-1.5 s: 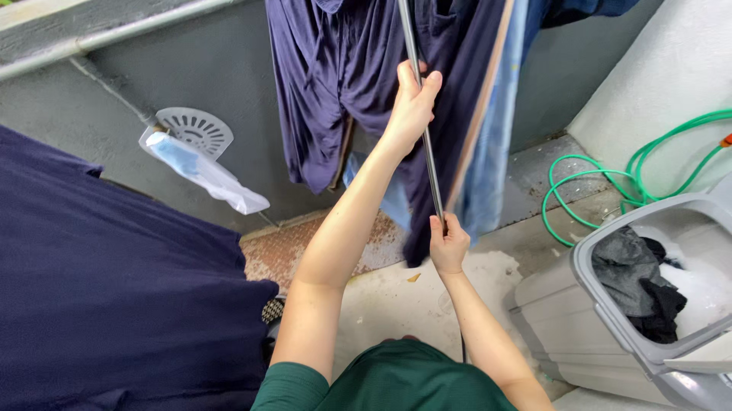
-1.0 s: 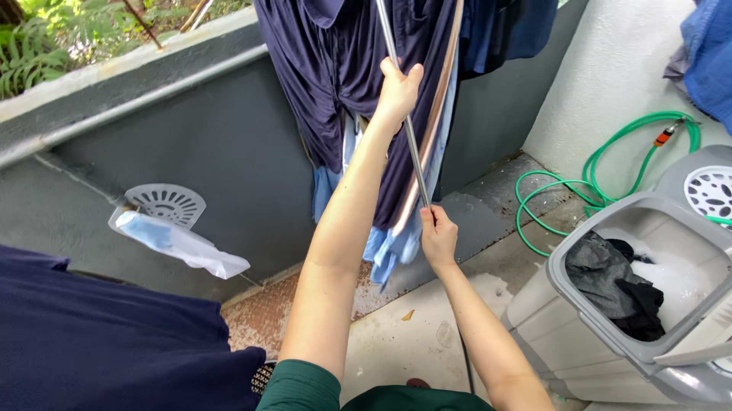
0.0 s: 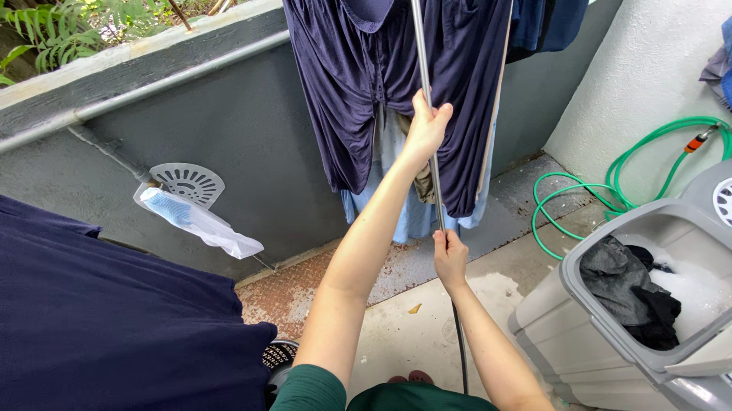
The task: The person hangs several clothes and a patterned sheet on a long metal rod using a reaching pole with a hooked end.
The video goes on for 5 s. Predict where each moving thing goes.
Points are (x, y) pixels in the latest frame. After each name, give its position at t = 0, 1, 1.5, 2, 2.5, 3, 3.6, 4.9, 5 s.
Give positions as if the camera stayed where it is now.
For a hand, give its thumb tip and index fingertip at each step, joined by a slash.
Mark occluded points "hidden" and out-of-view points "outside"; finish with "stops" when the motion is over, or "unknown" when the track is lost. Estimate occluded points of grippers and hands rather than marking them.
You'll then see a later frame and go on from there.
metal reaching pole with red hook: (432, 154) (312, 185) (268, 219) (282, 214) (332, 190) (431, 202) (558, 220) (645, 111) (643, 101)
left hand: (449, 105)/(426, 86) (338, 219)/(312, 206) (297, 251)/(268, 241) (310, 246)/(283, 234) (353, 229)/(325, 212) (453, 255)/(442, 226) (574, 283)/(577, 226) (646, 113)/(650, 113) (644, 101)/(650, 98)
right hand: (438, 231)/(437, 239) (351, 282)/(357, 287) (319, 309)/(324, 314) (322, 306)/(328, 311) (351, 286)/(354, 289) (420, 303)/(422, 310) (463, 346)/(464, 351) (525, 203)/(516, 205) (530, 191)/(518, 189)

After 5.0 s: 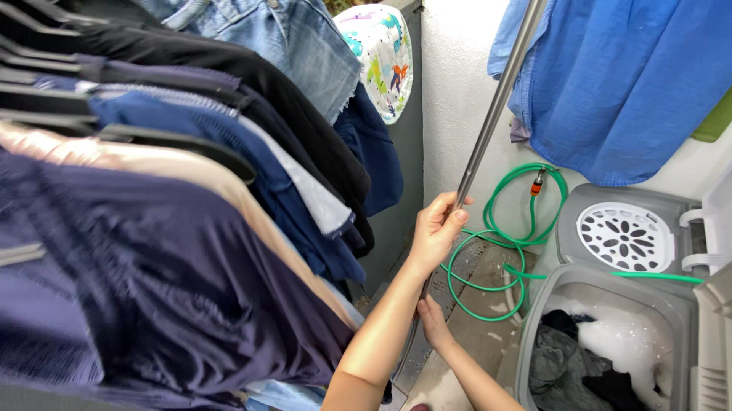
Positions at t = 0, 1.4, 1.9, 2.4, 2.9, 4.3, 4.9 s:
metal reaching pole with red hook: (464, 188) (319, 60) (319, 62) (319, 63) (324, 55) (308, 24) (361, 40)
left hand: (466, 212)/(469, 204) (366, 116)/(362, 113) (366, 117)/(360, 115) (367, 116)/(362, 112) (372, 116)/(367, 112) (370, 121)/(366, 118) (403, 131)/(402, 125)
right hand: (422, 299)/(411, 295) outside outside unknown

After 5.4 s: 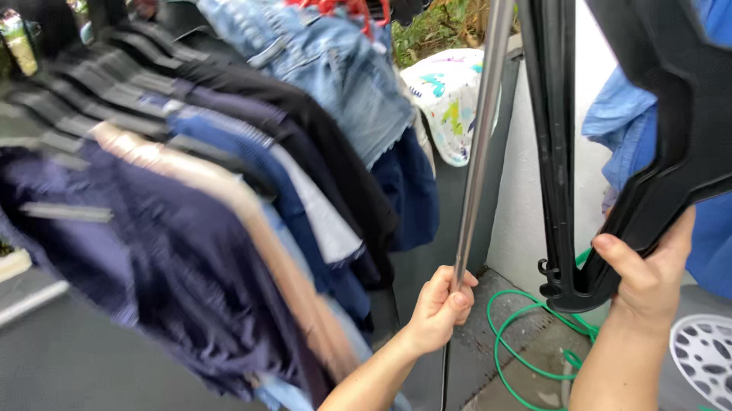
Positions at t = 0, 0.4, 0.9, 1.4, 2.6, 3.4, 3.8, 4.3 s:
metal reaching pole with red hook: (476, 183) (348, 260) outside outside outside (695, 265) outside outside
bunch of black hangers: (629, 126) (487, 146) (5, 374) outside hidden hidden hidden hidden
left hand: (461, 294)/(470, 285) outside/(395, 391) outside outside outside (673, 290)/(667, 217) (647, 206)/(653, 156) (658, 146)/(659, 109)
right hand: (598, 234)/(652, 189) (521, 274)/(542, 202) (107, 358)/(91, 251) outside outside (658, 300)/(666, 280) outside outside

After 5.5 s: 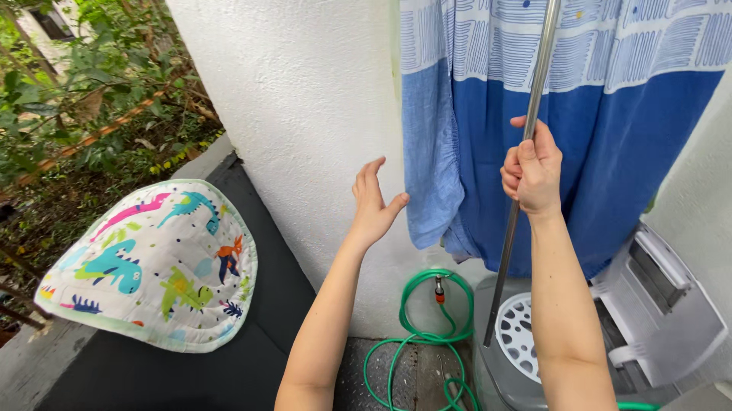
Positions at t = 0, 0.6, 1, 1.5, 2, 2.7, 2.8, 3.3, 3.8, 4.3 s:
metal reaching pole with red hook: (527, 143) (531, 165) (525, 138) (465, 178) (420, 204) (355, 357) (379, 371) outside outside hidden
blue patterned sheet bundle on hangers: (555, 97) (518, 117) (519, 128) (421, 137) (346, 164) (225, 248) (230, 253) (250, 257) (419, 349) outside
left hand: (406, 197)/(384, 162) (439, 164)/(366, 131) (378, 134)/(371, 125) (295, 226)/(278, 218) (236, 328)/(219, 322) outside unknown
right hand: (526, 135)/(513, 123) (527, 172)/(511, 152) (522, 147)/(501, 132) (451, 244)/(443, 240) (424, 274)/(385, 263) outside/(355, 390) outside/(368, 390) outside outside unknown

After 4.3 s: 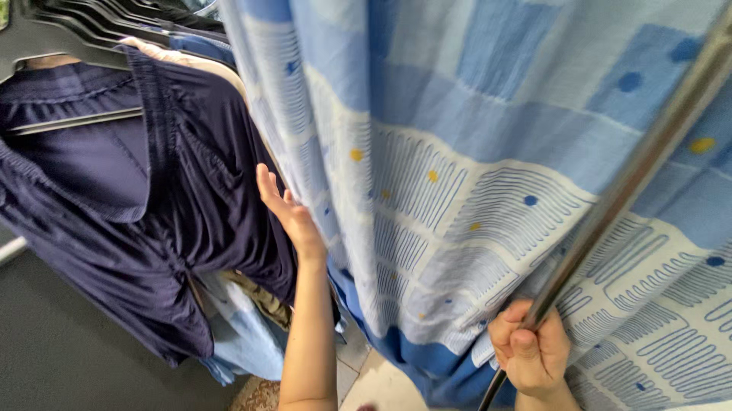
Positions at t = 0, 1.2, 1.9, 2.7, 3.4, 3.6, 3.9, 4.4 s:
metal reaching pole with red hook: (600, 223) (297, 335) (219, 329) (212, 219) (219, 230) (240, 239) (244, 243) (258, 232)
blue patterned sheet bundle on hangers: (492, 171) (253, 381) (177, 345) (166, 237) (171, 233) (190, 229) (200, 231) (205, 243)
left hand: (297, 208)/(257, 170) outside (209, 350)/(233, 340) (193, 197)/(213, 205) (173, 194)/(181, 193) outside outside (148, 219)/(104, 198)
right hand: (520, 336)/(508, 313) outside (297, 400)/(297, 393) (252, 296)/(258, 303) (257, 292)/(263, 298) (266, 296)/(272, 298) (271, 299)/(278, 302) (283, 297)/(303, 311)

